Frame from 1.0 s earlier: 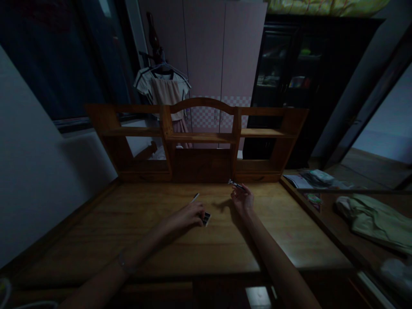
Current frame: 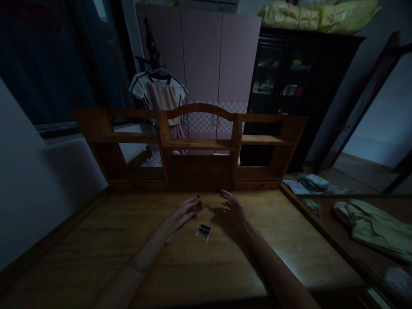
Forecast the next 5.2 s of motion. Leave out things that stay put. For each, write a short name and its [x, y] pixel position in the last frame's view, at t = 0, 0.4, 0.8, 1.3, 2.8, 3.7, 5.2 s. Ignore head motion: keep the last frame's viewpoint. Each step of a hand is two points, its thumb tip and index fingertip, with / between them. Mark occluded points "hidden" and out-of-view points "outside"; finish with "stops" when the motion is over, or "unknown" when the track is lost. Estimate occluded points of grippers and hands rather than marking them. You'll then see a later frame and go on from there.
black and silver razor handle: [227, 197] [219, 198] [221, 197] [217, 208] [214, 217] [214, 217] [213, 210]
black razor blade cartridge: [198, 198] [200, 202] [200, 202] [203, 207] [205, 218] [205, 215] [204, 207]
left hand: [200, 201]/[200, 202] [202, 205]/[203, 204] [202, 206]/[202, 204] [203, 209]/[206, 206] [204, 220]/[206, 218] [206, 219]/[206, 216] [203, 205]/[206, 205]
right hand: [230, 197]/[225, 192] [223, 199]/[220, 192] [222, 202]/[221, 193] [216, 206]/[220, 218] [211, 219]/[219, 227] [212, 218]/[216, 227] [213, 212]/[212, 211]

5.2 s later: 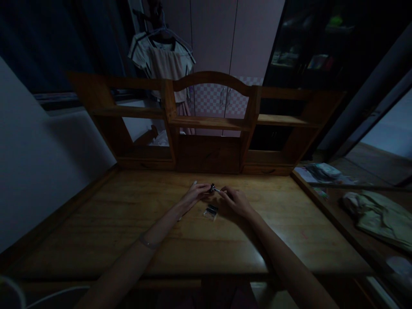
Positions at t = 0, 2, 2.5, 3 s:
pale toothbrush: [192, 188] [196, 208] [253, 208] [313, 235]
black and silver razor handle: [222, 192] [317, 216] stops
black razor blade cartridge: [212, 188] [308, 204] stops
left hand: [211, 186]/[214, 187] [201, 188]/[198, 186] [241, 196]/[241, 194] [288, 209]/[286, 212]
right hand: [222, 194]/[221, 193] [317, 218]/[315, 215] [319, 219]/[318, 216] [321, 219]/[320, 217]

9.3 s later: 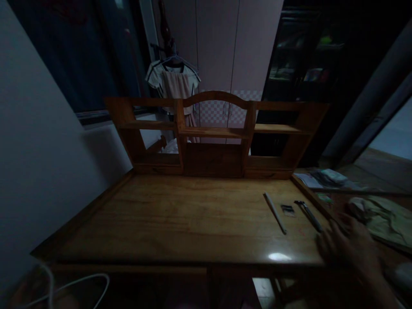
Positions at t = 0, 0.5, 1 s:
pale toothbrush: [275, 213] [275, 213] [220, 207]
black and silver razor handle: [310, 215] [301, 212] [230, 206]
clear razor cartridge case: [288, 210] [288, 209] [225, 201]

